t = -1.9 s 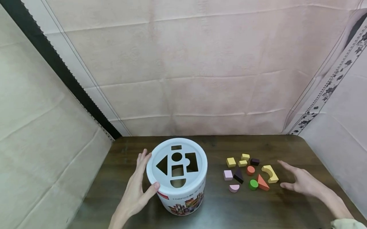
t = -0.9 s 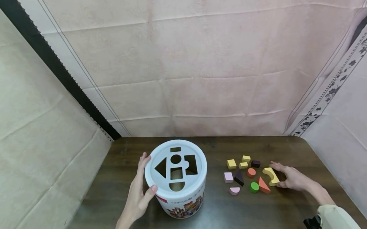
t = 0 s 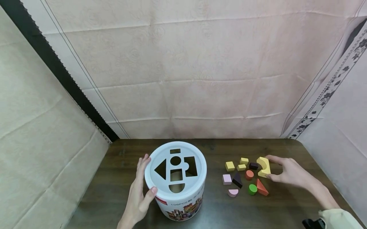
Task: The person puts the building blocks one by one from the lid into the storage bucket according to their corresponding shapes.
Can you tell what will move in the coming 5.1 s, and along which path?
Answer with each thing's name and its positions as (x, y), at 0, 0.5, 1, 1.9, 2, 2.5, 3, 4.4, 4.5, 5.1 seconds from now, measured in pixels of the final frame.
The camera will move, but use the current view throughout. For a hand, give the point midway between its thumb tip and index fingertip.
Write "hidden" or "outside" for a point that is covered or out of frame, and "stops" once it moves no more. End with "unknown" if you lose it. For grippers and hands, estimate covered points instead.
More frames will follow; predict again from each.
yellow arch block: (264, 167) (247, 162) (228, 160) (198, 162) (196, 162) (174, 190) stops
right hand: (264, 168) (248, 163) (229, 160) (197, 163) (194, 163) (192, 161) (229, 149) (265, 170) (264, 170) (259, 166)

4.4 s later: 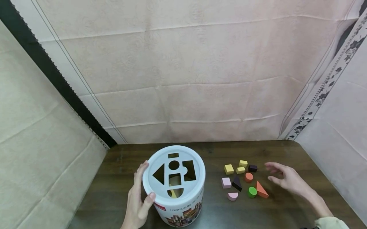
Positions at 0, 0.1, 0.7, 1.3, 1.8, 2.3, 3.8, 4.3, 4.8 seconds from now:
dark purple rectangular block: (252, 168) (252, 168) (252, 168) (252, 168) (253, 168) (256, 167) (229, 150) (212, 146) (194, 146)
right hand: (264, 172) (263, 171) (258, 168) (255, 168) (253, 169) (257, 167) (231, 150) (213, 147) (195, 146)

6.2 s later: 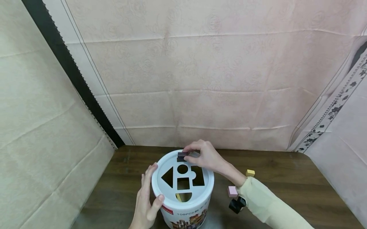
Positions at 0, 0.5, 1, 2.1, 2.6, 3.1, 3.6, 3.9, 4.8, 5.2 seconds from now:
right hand: (183, 156) (191, 152) (228, 155) (259, 179) (260, 181) (259, 183) (256, 184) stops

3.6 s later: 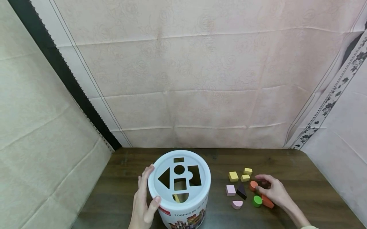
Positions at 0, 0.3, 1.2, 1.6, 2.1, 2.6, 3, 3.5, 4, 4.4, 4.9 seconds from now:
orange cylinder block: (253, 186) (253, 186) (254, 186) (254, 185) (253, 181) (250, 174) (245, 170) (240, 165) (234, 162) (230, 161) (224, 157)
right hand: (254, 183) (253, 184) (252, 186) (253, 184) (251, 179) (248, 173) (244, 170) (240, 165) (233, 161) (230, 159) (224, 156)

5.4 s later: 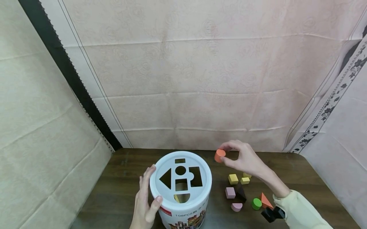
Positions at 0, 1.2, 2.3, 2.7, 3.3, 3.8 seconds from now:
orange cylinder block: (220, 156) (196, 159) (182, 166) (181, 166) hidden hidden
right hand: (219, 155) (195, 159) (180, 166) (180, 167) (195, 159) (223, 159)

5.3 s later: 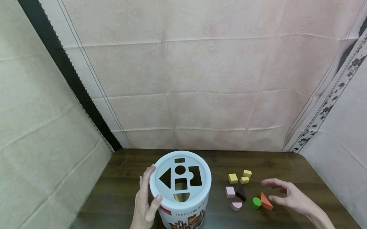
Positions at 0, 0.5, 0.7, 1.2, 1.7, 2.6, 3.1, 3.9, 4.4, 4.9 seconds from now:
orange triangular block: (265, 202) (265, 202) (265, 202) (265, 202) (265, 202) (265, 202) (265, 201) (265, 197) (262, 191) (258, 185)
right hand: (264, 190) (266, 196) (267, 197) (266, 199) (264, 198) (263, 198) (263, 199) (265, 194) (262, 189) (259, 182)

